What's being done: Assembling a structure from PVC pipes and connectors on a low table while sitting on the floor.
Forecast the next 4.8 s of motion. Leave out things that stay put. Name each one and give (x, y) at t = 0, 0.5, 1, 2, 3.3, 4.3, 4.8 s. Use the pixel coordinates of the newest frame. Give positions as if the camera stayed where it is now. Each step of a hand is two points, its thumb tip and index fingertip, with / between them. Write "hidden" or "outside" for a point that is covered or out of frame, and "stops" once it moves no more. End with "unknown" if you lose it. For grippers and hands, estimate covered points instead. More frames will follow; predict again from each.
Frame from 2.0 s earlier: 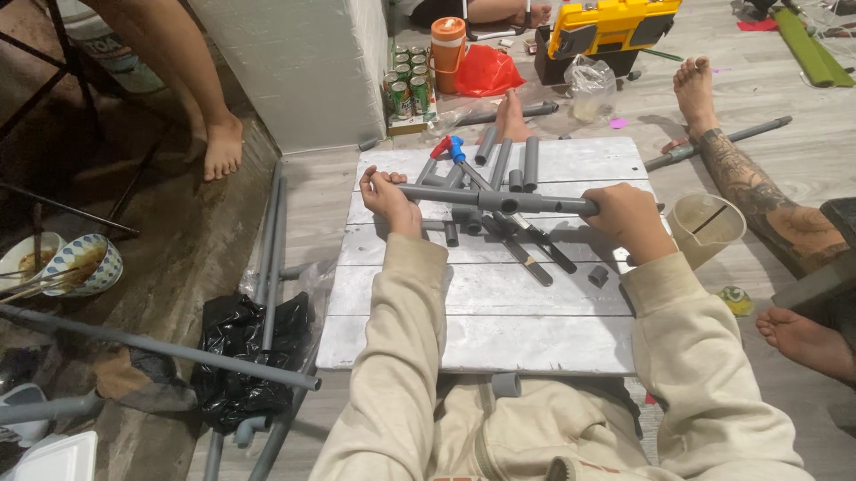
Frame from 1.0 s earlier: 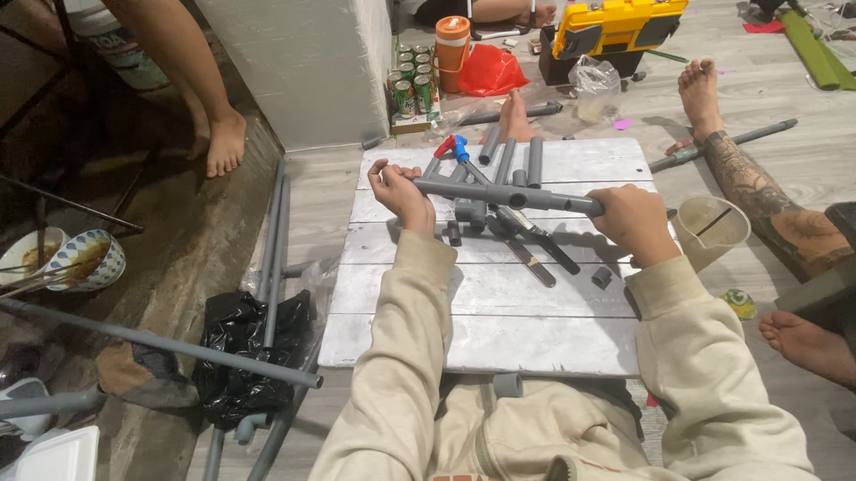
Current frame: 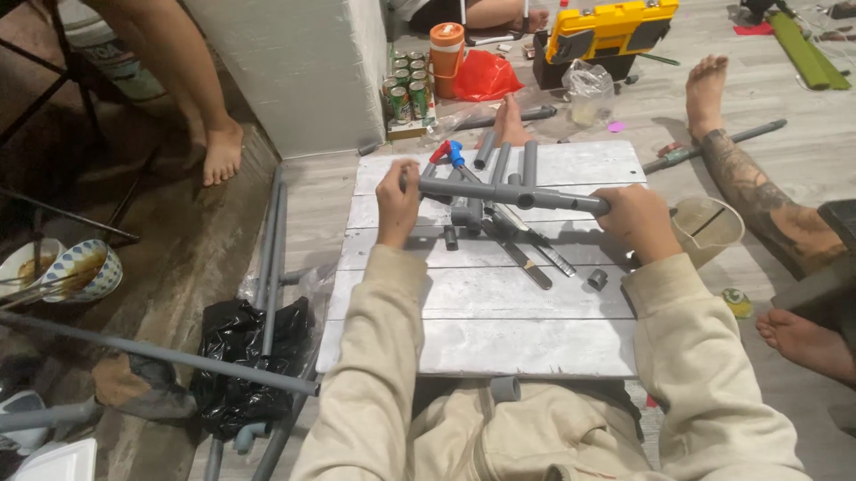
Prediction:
plain gray PVC pipe: (451, 188) (464, 200) (464, 204) (465, 203) (449, 196) (392, 149) (271, 174)
gray PVC sleeve with side hole: (527, 198) (547, 202) (546, 205) (546, 202) (526, 186) (409, 90) (238, 120)
gray PVC pipe with notched, slanted tip: (611, 207) (629, 205) (628, 207) (631, 201) (613, 176) (425, 39) (204, 62)
left hand: (415, 164)/(419, 169) (438, 197)/(431, 199) (443, 195)/(434, 205) (430, 203)/(433, 208) (421, 198)/(418, 208) (403, 170)/(399, 186) (306, 188)/(310, 205)
right hand: (607, 216)/(593, 197) (625, 211)/(609, 192) (623, 215)/(610, 197) (631, 210)/(617, 194) (599, 197)/(601, 158) (594, 215)/(601, 169) (587, 218)/(586, 192)

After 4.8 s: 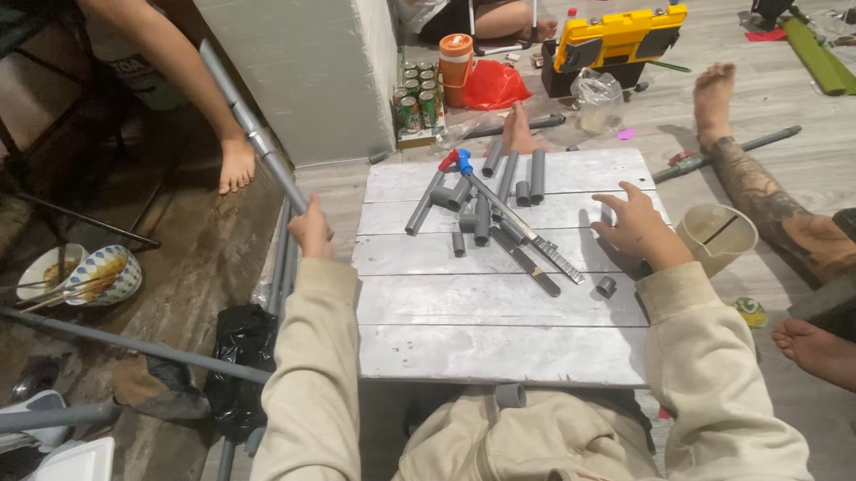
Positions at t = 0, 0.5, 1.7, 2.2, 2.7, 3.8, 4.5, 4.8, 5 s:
plain gray PVC pipe: (284, 182) (249, 198) (226, 178) (219, 167) (248, 168) (470, 220) (483, 243) (486, 246) (488, 249)
gray PVC sleeve with side hole: (253, 130) (219, 156) (204, 138) (198, 128) (219, 115) (526, 164) (550, 207) (556, 213) (558, 215)
gray PVC pipe with notched, slanted tip: (221, 75) (192, 115) (189, 103) (182, 93) (195, 68) (585, 112) (636, 162) (641, 173) (644, 176)
left hand: (316, 195)/(320, 212) (273, 204)/(273, 224) (241, 175)/(238, 186) (238, 169)/(231, 185) (268, 179)/(272, 182) (464, 251)/(461, 244) (472, 269)/(469, 262) stops
right hand: (595, 225)/(594, 199) (596, 226)/(594, 202) (582, 224)/(587, 206) (586, 225)/(590, 204) (586, 221)/(591, 202) (664, 111)/(656, 118) (673, 142)/(660, 136) (674, 156)/(709, 145) (677, 163)/(707, 148)

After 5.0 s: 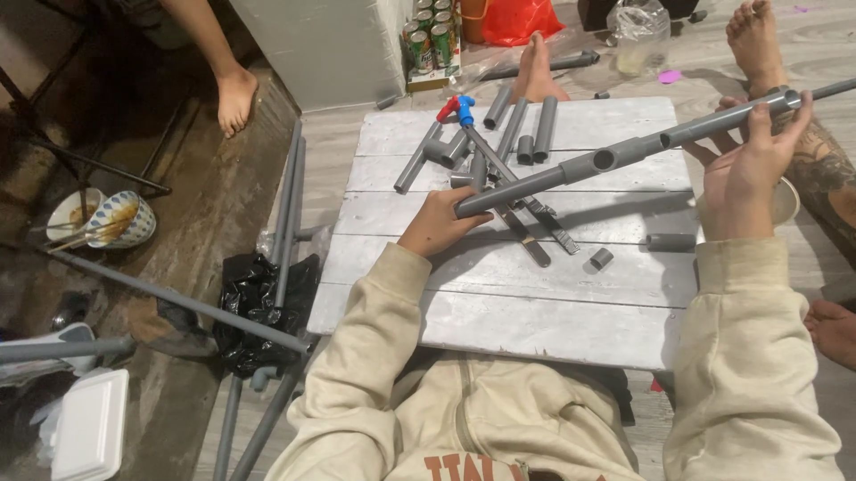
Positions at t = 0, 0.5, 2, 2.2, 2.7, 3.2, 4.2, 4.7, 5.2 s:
plain gray PVC pipe: (510, 192) (480, 182) (514, 155) (485, 174) (472, 186) (459, 172) (463, 187) (468, 198) (478, 194)
gray PVC sleeve with side hole: (598, 160) (574, 157) (615, 147) (582, 157) (566, 161) (559, 166) (561, 179) (565, 183) (574, 184)
gray PVC pipe with notched, slanted tip: (717, 122) (701, 127) (732, 136) (704, 138) (681, 132) (670, 159) (670, 173) stops
left hand: (490, 218)/(485, 208) (463, 208)/(461, 194) (494, 160)/(508, 146) (530, 160)/(542, 153) (518, 173)/(528, 163) (515, 154)/(522, 158) (514, 191)/(517, 183) (523, 203)/(520, 196) (527, 199)/(538, 178)
right hand: (762, 108)/(806, 93) (754, 106)/(792, 88) (763, 112)/(817, 107) (730, 115)/(783, 101) (665, 144)/(702, 98) (676, 175)/(677, 149) (696, 177)/(692, 170) (694, 164)/(694, 167) (664, 191)/(665, 178)

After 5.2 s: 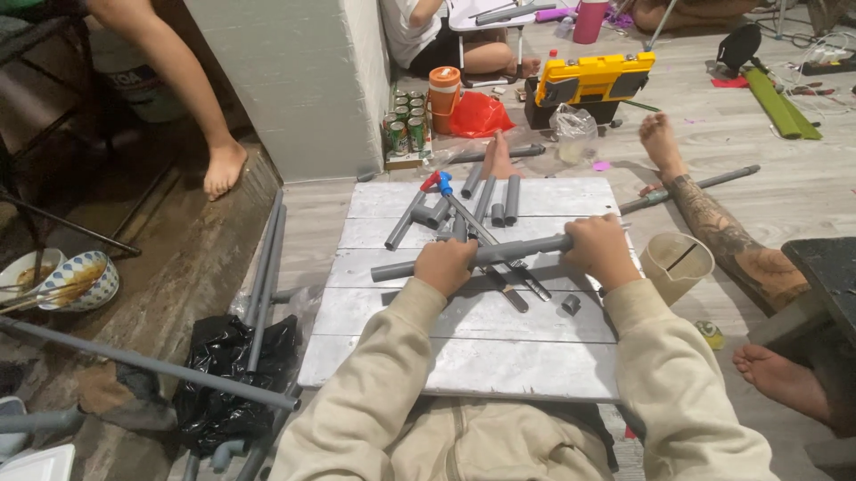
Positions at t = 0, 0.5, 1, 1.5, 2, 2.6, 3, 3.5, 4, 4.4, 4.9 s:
plain gray PVC pipe: (423, 266) (426, 277) (427, 286) (425, 281) (425, 287) (419, 270) (449, 268) (455, 258) (465, 263) stops
gray PVC sleeve with side hole: (500, 253) (500, 259) (496, 264) (493, 261) (490, 266) (493, 243) (526, 259) (533, 251) (540, 253) stops
gray PVC pipe with notched, slanted tip: (572, 239) (571, 243) (563, 240) (562, 237) (575, 229) (557, 242) stops
left hand: (463, 267)/(470, 249) (471, 277)/(473, 264) (481, 288)/(480, 280) (476, 281)/(474, 271) (479, 291)/(476, 282) (460, 265)/(464, 248) (484, 261)/(491, 259) (463, 260)/(467, 258) (473, 259)/(475, 261) (472, 262)/(475, 265) (475, 267)/(479, 264)
right hand: (572, 254)/(570, 243) (570, 242)/(568, 242) (558, 223)/(569, 233) (567, 235)/(568, 235) (580, 229)/(576, 226) (547, 248)/(550, 214) (542, 274)/(533, 253) (560, 260)/(546, 243) (562, 267)/(552, 250) (545, 267)/(549, 255) (535, 279)/(536, 256)

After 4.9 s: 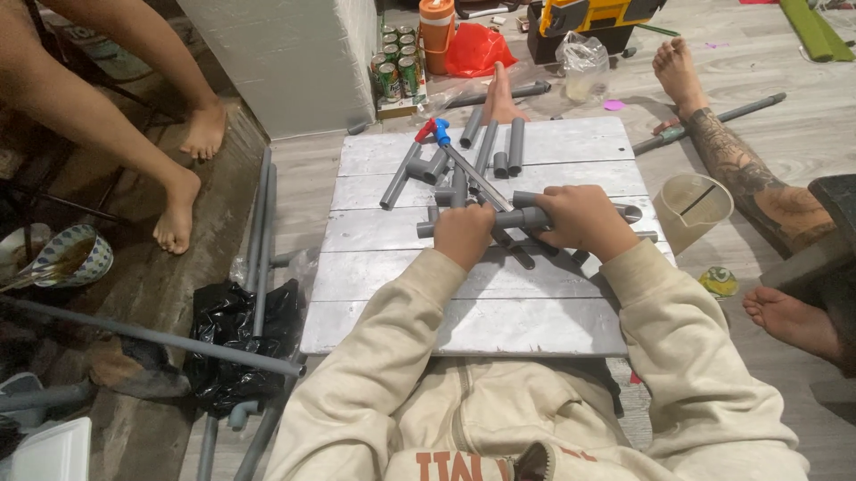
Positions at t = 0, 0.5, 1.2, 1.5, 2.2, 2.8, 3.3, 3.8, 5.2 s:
plain gray PVC pipe: (468, 224) (475, 225) (460, 240) (454, 231) (450, 223) (439, 222) (410, 231) (413, 246) (413, 246)
gray PVC sleeve with side hole: (548, 215) (555, 214) (537, 213) (576, 185) (577, 185) (573, 189) stops
flat dark file: (515, 250) (515, 250) (515, 250) (515, 250) (515, 250) (515, 250) (515, 250) (520, 250) (531, 225)
small gray PVC ring piece: (579, 257) (579, 257) (579, 257) (579, 257) (579, 257) (579, 257) (579, 257) (580, 254) (568, 202)
left hand: (477, 225)/(481, 222) (480, 227)/(485, 223) (499, 241)/(491, 243) (486, 240)/(476, 239) (476, 231)/(460, 218) (462, 222)/(449, 217) (477, 221)/(470, 202) (506, 250)/(510, 232) (520, 236)/(523, 226)
right hand: (542, 236)/(542, 211) (556, 227)/(553, 215) (549, 199)/(548, 200) (580, 184)/(580, 174) (567, 195)/(573, 171) (569, 193)/(571, 172) (544, 215)/(544, 210) (565, 256)/(572, 235) (557, 217)/(562, 211)

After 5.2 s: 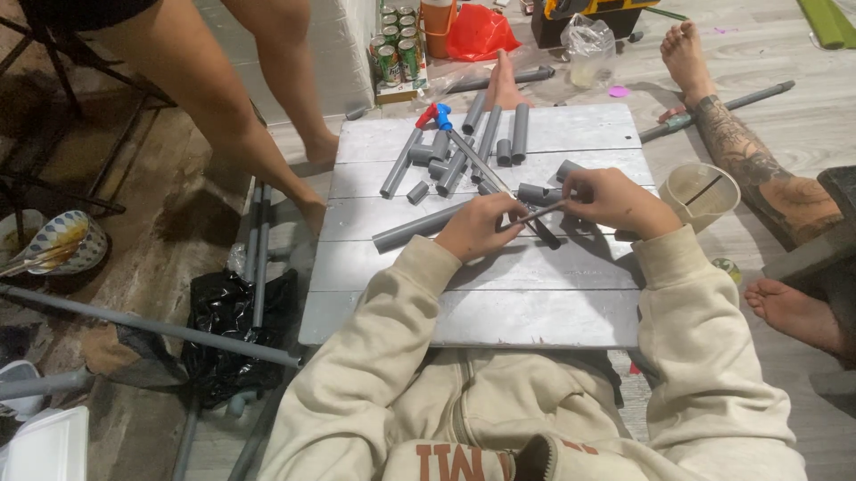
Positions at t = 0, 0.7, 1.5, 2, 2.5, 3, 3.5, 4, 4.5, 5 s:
flat dark file: (535, 215) (513, 189) (507, 184) (506, 183) (511, 187) stops
small gray PVC ring piece: (572, 191) (556, 182) (551, 184) (548, 181) (539, 186) (539, 182) (536, 185) stops
left hand: (523, 226)/(527, 216) (514, 197)/(510, 189) (499, 187)/(503, 187) (499, 192)/(504, 184) (504, 197)/(513, 186) stops
right hand: (561, 207)/(567, 200) (548, 192)/(546, 178) (547, 192)/(543, 178) (545, 190)/(541, 174) (538, 197)/(534, 179) (535, 193)/(534, 176) (535, 194)/(528, 178) stops

